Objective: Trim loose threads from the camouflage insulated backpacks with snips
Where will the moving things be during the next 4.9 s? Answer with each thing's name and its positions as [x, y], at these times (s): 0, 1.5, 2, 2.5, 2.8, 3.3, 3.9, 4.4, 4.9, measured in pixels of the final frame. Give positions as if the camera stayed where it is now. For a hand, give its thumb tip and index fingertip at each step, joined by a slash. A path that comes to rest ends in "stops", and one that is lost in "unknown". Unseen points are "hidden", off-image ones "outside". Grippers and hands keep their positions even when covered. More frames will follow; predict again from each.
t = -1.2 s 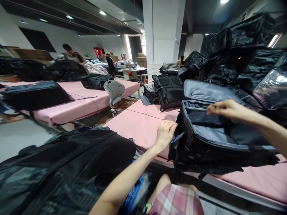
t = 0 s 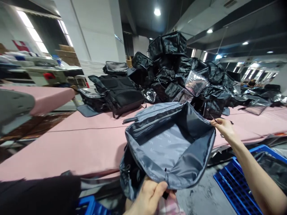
camouflage backpack with gray lining: [167, 149] [151, 148] [162, 144] [152, 150] [153, 153] stops
black thread snips: hidden hidden [190, 111] [173, 110] [161, 110] [159, 110] [148, 111] [147, 111] [160, 110]
left hand: [165, 180]/[175, 197] [170, 127]/[162, 129] [140, 121]/[136, 123] [128, 113]/[127, 109] [136, 114]/[136, 114] [138, 113]/[137, 115] [139, 112]/[135, 114] [139, 113]/[138, 116] [146, 121]/[145, 114]

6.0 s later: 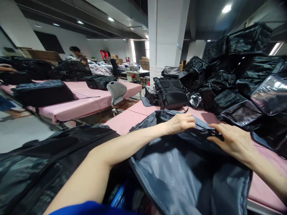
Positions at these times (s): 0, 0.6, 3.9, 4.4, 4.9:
camouflage backpack with gray lining: [191, 166] [192, 165] [193, 175] [189, 171] [193, 181]
black thread snips: [214, 133] [211, 142] hidden [205, 129] [208, 135]
left hand: [193, 125]/[193, 128] [194, 125]/[191, 127] [178, 157]/[186, 154] [194, 209]/outside [190, 161]/[190, 161]
right hand: [212, 133]/[211, 128] [217, 134]/[208, 133] unknown

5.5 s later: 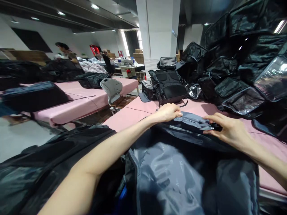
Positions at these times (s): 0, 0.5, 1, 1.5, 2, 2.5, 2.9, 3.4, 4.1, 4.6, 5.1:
camouflage backpack with gray lining: [193, 164] [191, 164] [192, 163] [194, 162] [195, 159] [195, 160] [190, 163] [189, 139] [200, 146] [202, 148] [198, 145]
black thread snips: [212, 126] [196, 118] [196, 117] [203, 122] [196, 119] [196, 117] [226, 110] [249, 128] [219, 131] [203, 132] [236, 135]
left hand: [181, 115]/[178, 118] [181, 114]/[177, 118] [182, 114]/[178, 118] [182, 117]/[182, 118] [184, 117]/[184, 121] [184, 117]/[183, 121] [201, 135]/[197, 127] [173, 102]/[167, 106] [185, 123]/[180, 121] [187, 133]/[184, 134] [187, 127]/[185, 129]
right hand: [209, 127]/[204, 119] [202, 117]/[200, 115] [198, 117]/[196, 115] [209, 121]/[206, 119] [201, 119]/[199, 117] [200, 117]/[198, 116] [229, 112]/[227, 109] [234, 130]/[230, 119] unknown

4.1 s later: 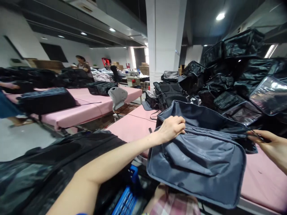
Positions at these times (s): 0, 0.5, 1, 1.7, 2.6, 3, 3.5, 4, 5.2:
black thread snips: [216, 138] [202, 140] [231, 142] [209, 140] [205, 139] [206, 139] [210, 137] [204, 138] [200, 137]
left hand: [186, 130]/[182, 128] [188, 139]/[185, 140] [188, 134]/[186, 136] [187, 133]/[184, 136] [187, 133]/[184, 136] [187, 133]/[185, 136] stops

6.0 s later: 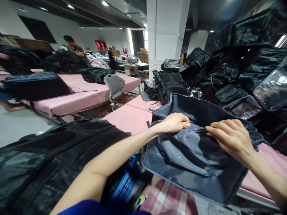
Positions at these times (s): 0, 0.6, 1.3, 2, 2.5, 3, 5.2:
camouflage backpack with gray lining: [198, 148] [199, 148] [204, 148] [201, 149] [199, 148] [196, 151] [198, 135]
black thread snips: [202, 130] [199, 131] [208, 134] [208, 135] [198, 134] [196, 135] [210, 89]
left hand: [188, 125]/[188, 128] [188, 126]/[188, 128] [200, 135]/[196, 135] [181, 125]/[180, 125] [183, 130]/[181, 129] [180, 129]/[181, 131] [170, 88]/[171, 94]
right hand: [211, 132]/[207, 129] [205, 131]/[203, 129] [215, 136]/[213, 133] [215, 136]/[214, 134] [203, 137]/[203, 135] [201, 137]/[200, 135] [207, 88]/[207, 91]

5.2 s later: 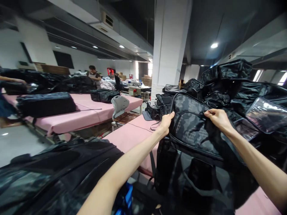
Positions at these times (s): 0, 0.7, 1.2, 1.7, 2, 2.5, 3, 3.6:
camouflage backpack with gray lining: [202, 155] [200, 154] [203, 160] [201, 165] [204, 169] [202, 169] [203, 156] [202, 156]
black thread snips: [207, 113] [194, 113] [179, 193] [238, 166] [241, 158] [245, 158] [248, 135] [269, 153]
left hand: [175, 112]/[176, 116] [171, 112]/[176, 114] [176, 117]/[175, 108] [203, 158]/[210, 156] [178, 146]/[181, 139] [181, 123]/[176, 130] [182, 127]/[176, 132] [188, 124]/[182, 125]
right hand: [204, 113]/[205, 115] [197, 114]/[190, 113] [189, 186]/[181, 184] [234, 167]/[224, 162] [233, 164]/[225, 164] [239, 156]/[241, 159] [243, 134]/[239, 134] [258, 149]/[257, 152]

